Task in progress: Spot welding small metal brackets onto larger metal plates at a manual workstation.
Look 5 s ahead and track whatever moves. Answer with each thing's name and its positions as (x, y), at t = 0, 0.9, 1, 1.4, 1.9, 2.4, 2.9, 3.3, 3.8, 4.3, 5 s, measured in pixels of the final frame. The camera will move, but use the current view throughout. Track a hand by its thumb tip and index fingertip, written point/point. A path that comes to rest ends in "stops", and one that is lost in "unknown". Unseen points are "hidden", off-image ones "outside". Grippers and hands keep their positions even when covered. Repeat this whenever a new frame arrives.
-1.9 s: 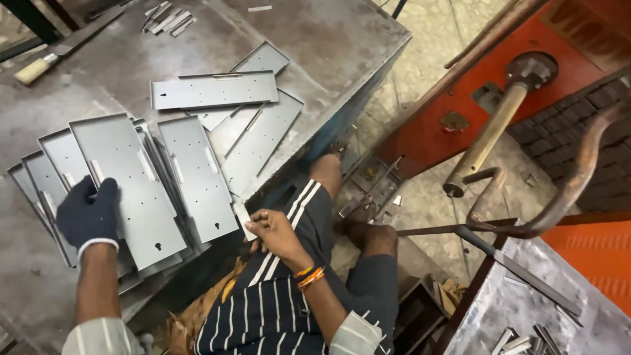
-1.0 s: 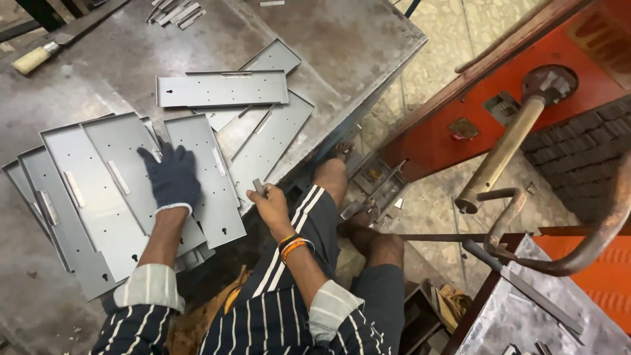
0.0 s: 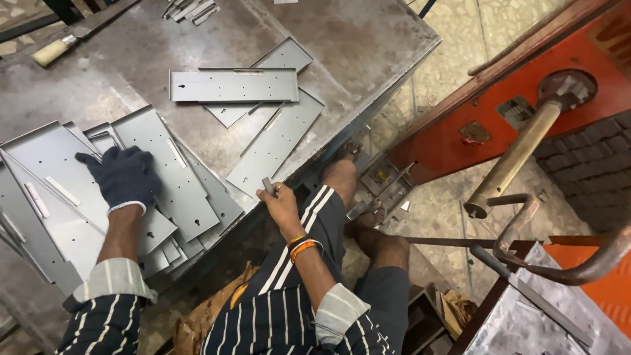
grey perforated metal plate: (84, 192) (146, 176) (146, 176) (146, 176) hidden hidden hidden hidden hidden hidden hidden
grey perforated metal plate: (166, 174) (171, 161) (171, 161) (171, 161) hidden hidden hidden hidden hidden hidden hidden
grey perforated metal plate: (276, 144) (294, 150) (298, 144) (350, 156) (394, 242) (406, 271) (398, 270) (395, 267) (394, 270) (393, 271) (415, 283)
flat metal spacer strip: (269, 187) (321, 225) (331, 231) (409, 249) (447, 310) (459, 337) outside outside outside outside (461, 310)
small metal bracket: hidden hidden hidden hidden hidden hidden hidden hidden (474, 352) outside (456, 289)
left hand: (144, 166)/(147, 165) (296, 175)/(272, 130) (303, 168)/(272, 126) (347, 155)/(348, 139) (405, 217)/(402, 213) (418, 246)/(416, 242) (409, 250)/(407, 243) (406, 246)/(404, 240) (405, 249)/(402, 242) (403, 250)/(401, 242) (416, 271)/(416, 263)
right hand: (258, 191)/(263, 195) (306, 226)/(313, 233) (317, 231)/(321, 237) (397, 246)/(399, 250) (443, 300)/(435, 306) (482, 349)/outside outside outside outside outside (457, 309)/(462, 307)

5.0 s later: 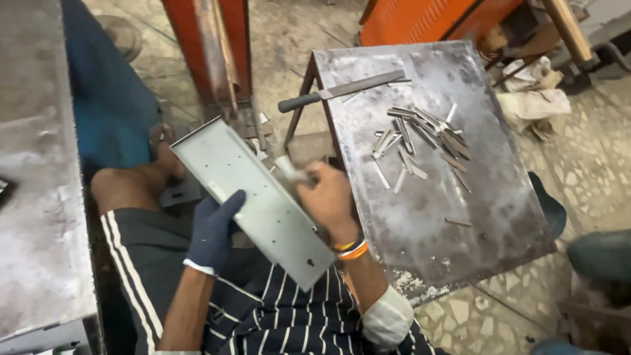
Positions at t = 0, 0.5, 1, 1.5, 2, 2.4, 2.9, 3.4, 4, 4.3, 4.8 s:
grey perforated metal plate: (253, 202) (248, 202) (246, 205) (241, 204) (242, 191) (245, 194) (238, 169) (223, 137) (236, 151) (206, 183) (39, 343)
flat metal spacer strip: (304, 177) (254, 180) (259, 182) (264, 184) (265, 162) (267, 161) (266, 147) (261, 144) (183, 215) (145, 249) (86, 303)
small metal bracket: (287, 168) (237, 195) (242, 180) (248, 164) (249, 141) (252, 145) (251, 123) (246, 120) (254, 130) (209, 139) outside
left hand: (240, 196)/(242, 186) (243, 203)/(245, 196) (235, 207)/(236, 201) (223, 201)/(226, 193) (224, 182)/(225, 166) (225, 181)/(226, 164) (217, 147)/(218, 134) (197, 104)/(201, 89) (209, 133)/(211, 122) (170, 176)/(169, 159) outside
right hand: (298, 181)/(303, 174) (252, 186)/(254, 174) (265, 182)/(278, 165) (254, 181)/(257, 159) (253, 156)/(256, 142) (254, 154)/(259, 141) (251, 142)/(259, 130) (255, 146)/(253, 109) (263, 164)/(266, 143) (208, 166)/(235, 166) (93, 304)/(124, 298)

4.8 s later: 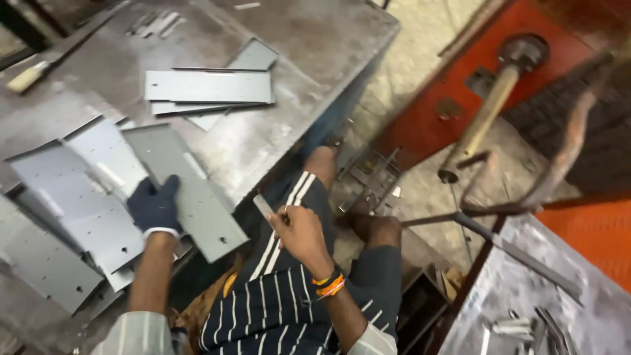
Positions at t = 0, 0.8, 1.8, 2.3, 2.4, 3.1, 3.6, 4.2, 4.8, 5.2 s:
grey perforated metal plate: (185, 190) (129, 187) (129, 187) (129, 187) (129, 187) hidden hidden hidden hidden hidden
grey perforated metal plate: (202, 107) (202, 107) (202, 107) (247, 146) (245, 146) (294, 127) (407, 255) (403, 267) (408, 262) (414, 257)
flat metal spacer strip: (264, 208) (259, 198) (264, 202) (328, 204) (338, 201) (459, 303) (448, 324) (458, 310) (431, 262) (422, 257)
small metal bracket: hidden hidden (489, 345) (489, 345) (489, 345) (489, 345) (483, 330) (470, 301) (450, 264) (451, 256)
left hand: (176, 179)/(165, 178) (192, 165)/(174, 143) (272, 166)/(275, 154) (268, 162)/(248, 116) (268, 160)/(247, 121) (310, 132)/(301, 127) (406, 231)/(404, 221) (398, 236)/(398, 233) (393, 249)/(394, 242) (394, 249)/(395, 239)
right hand: (269, 214)/(279, 226) (261, 208)/(259, 204) (269, 211)/(265, 208) (329, 217)/(325, 212) (340, 212)/(336, 208) (446, 294)/(454, 299) (449, 317)/(465, 331) (455, 301)/(459, 306) (428, 262)/(437, 257) (415, 267)/(423, 249)

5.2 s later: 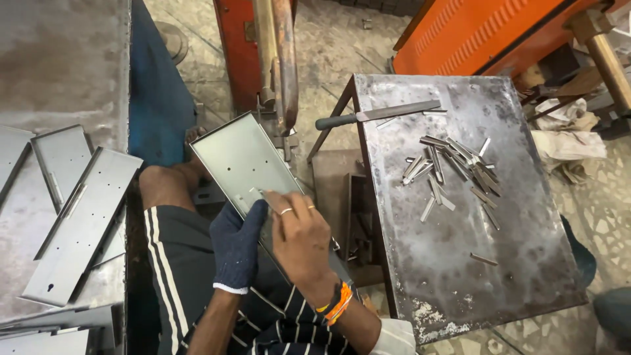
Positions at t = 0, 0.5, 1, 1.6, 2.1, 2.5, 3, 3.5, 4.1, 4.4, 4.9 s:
grey perforated metal plate: (268, 205) (260, 213) (264, 201) (269, 198) (259, 169) (260, 152) (267, 178) (195, 189) outside outside outside
flat metal spacer strip: (272, 200) (300, 199) (307, 185) (306, 175) (304, 169) (305, 170) hidden hidden (143, 304) (158, 285) (174, 258)
small metal bracket: (256, 195) (281, 181) (290, 164) (293, 157) (290, 146) (292, 150) (294, 163) (202, 160) outside hidden hidden
left hand: (259, 208)/(258, 197) (250, 203)/(249, 193) (261, 196)/(253, 170) (258, 178)/(254, 159) (250, 147)/(246, 129) (251, 128)/(248, 115) (257, 149)/(250, 127) (192, 187)/(180, 172) outside outside (129, 220)/(54, 198)
right hand: (275, 214)/(267, 193) (293, 201)/(297, 175) (300, 185)/(302, 156) (298, 172)/(301, 163) (300, 178)/(302, 145) (298, 169)/(299, 129) (302, 194)/(304, 162) (224, 176)/(244, 179) (149, 306)/(167, 307) (163, 289)/(174, 291) (181, 264)/(182, 261)

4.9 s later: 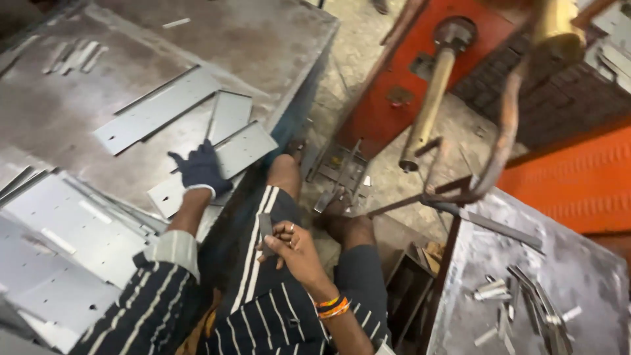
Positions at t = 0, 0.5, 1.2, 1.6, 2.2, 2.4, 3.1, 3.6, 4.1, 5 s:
grey perforated metal plate: (214, 169) (232, 123) (375, 251) (376, 249) (386, 251) (371, 238) (370, 240) (371, 241) (383, 232) (386, 233)
flat metal spacer strip: (266, 231) (352, 220) (422, 277) (454, 303) (448, 275) (381, 252) (386, 240) (407, 246) (421, 241) (425, 232)
small metal bracket: hidden hidden (459, 273) (451, 290) (436, 250) (377, 225) (379, 228) (403, 229) (419, 217) (421, 212)
left hand: (234, 181)/(203, 136) (252, 156)/(209, 103) (373, 234)/(370, 226) (375, 233)/(371, 225) (377, 246)/(379, 236) (368, 233)/(367, 230) (363, 240)/(364, 236) (366, 234)/(368, 227) (385, 238)/(381, 212) (391, 220)/(390, 202)
right hand: (270, 239)/(269, 236) (351, 228)/(353, 220) (461, 275)/(462, 287) (451, 300)/(459, 308) (437, 262)/(444, 272) (379, 252)/(386, 247) (382, 248)/(387, 229) (401, 244)/(413, 232) (416, 235)/(428, 220) (421, 221)/(423, 218)

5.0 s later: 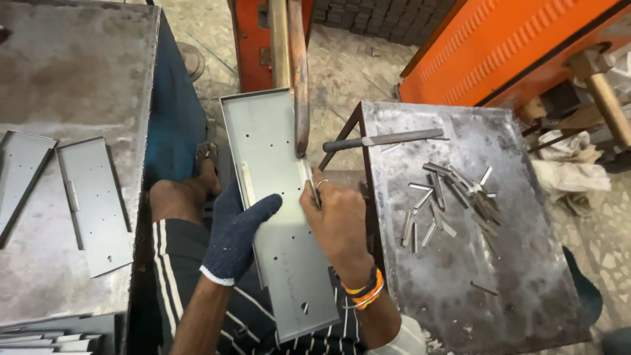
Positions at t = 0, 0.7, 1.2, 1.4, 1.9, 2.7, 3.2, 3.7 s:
grey perforated metal plate: (279, 213) (268, 175) (270, 178) (273, 182) (263, 194) outside outside outside
grey perforated metal plate: (95, 206) (95, 206) (95, 206) (95, 206) (95, 206) (95, 206) (95, 206) (110, 194)
flat metal spacer strip: (315, 192) (310, 188) hidden hidden hidden (138, 284) (168, 246) (185, 238)
small metal bracket: (305, 175) (299, 163) (298, 164) (300, 169) (288, 165) outside hidden hidden
left hand: (275, 200)/(272, 180) (262, 158)/(260, 137) (265, 162)/(262, 143) (266, 169)/(264, 152) (248, 186)/(247, 166) outside (83, 253)/(42, 251) (145, 214)/(76, 210)
right hand: (305, 185)/(310, 179) (305, 188)/(304, 155) (305, 197)/(308, 166) (306, 202)/(310, 169) (285, 197)/(300, 202) (150, 283)/(165, 283) (178, 253)/(174, 246) (194, 244)/(191, 237)

